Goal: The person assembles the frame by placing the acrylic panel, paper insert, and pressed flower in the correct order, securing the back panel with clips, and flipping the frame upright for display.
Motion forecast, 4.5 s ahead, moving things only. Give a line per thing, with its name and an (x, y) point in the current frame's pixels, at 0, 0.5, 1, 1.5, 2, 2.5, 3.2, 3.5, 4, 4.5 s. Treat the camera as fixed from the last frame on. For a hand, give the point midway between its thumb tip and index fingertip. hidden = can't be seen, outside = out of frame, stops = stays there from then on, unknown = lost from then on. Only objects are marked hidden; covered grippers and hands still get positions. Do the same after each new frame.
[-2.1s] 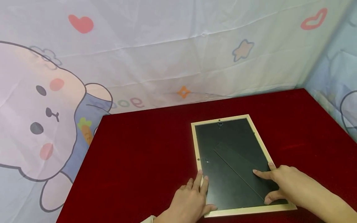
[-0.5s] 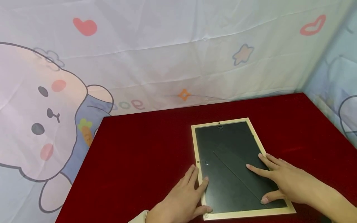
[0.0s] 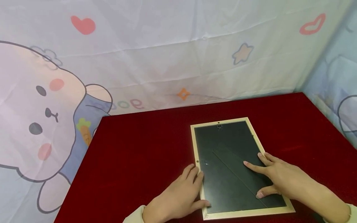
left hand: (204, 182) (197, 158) (197, 153) stops

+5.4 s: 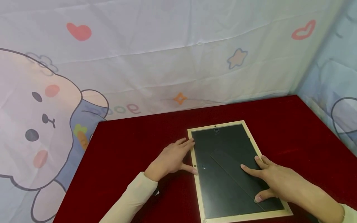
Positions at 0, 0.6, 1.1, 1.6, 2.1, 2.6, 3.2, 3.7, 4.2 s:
left hand: (194, 154) (194, 155) (195, 156) (194, 155) (197, 176) (201, 191) (202, 192) (203, 194) (203, 195)

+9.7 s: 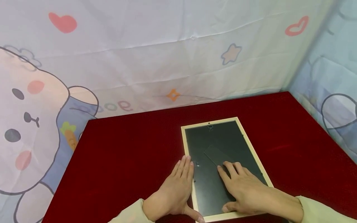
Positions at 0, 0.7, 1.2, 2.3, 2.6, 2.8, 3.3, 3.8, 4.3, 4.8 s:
right hand: (215, 185) (215, 186) (215, 186) (244, 185) (253, 182) (253, 181) (252, 180) stops

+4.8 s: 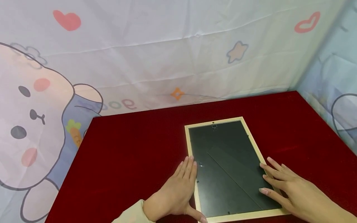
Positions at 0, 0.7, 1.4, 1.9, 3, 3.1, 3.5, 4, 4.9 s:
right hand: (255, 181) (254, 179) (244, 150) (242, 145) (241, 142) stops

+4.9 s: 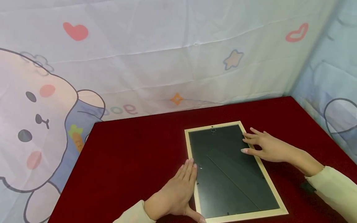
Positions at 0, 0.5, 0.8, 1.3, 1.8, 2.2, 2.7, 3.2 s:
wooden picture frame with black backing: (225, 169) (225, 169) (225, 169) (225, 169) (225, 169) (225, 169) (225, 169) (223, 160)
right hand: (237, 145) (237, 146) (238, 146) (243, 140) (244, 145) (243, 148) (244, 147) (244, 138)

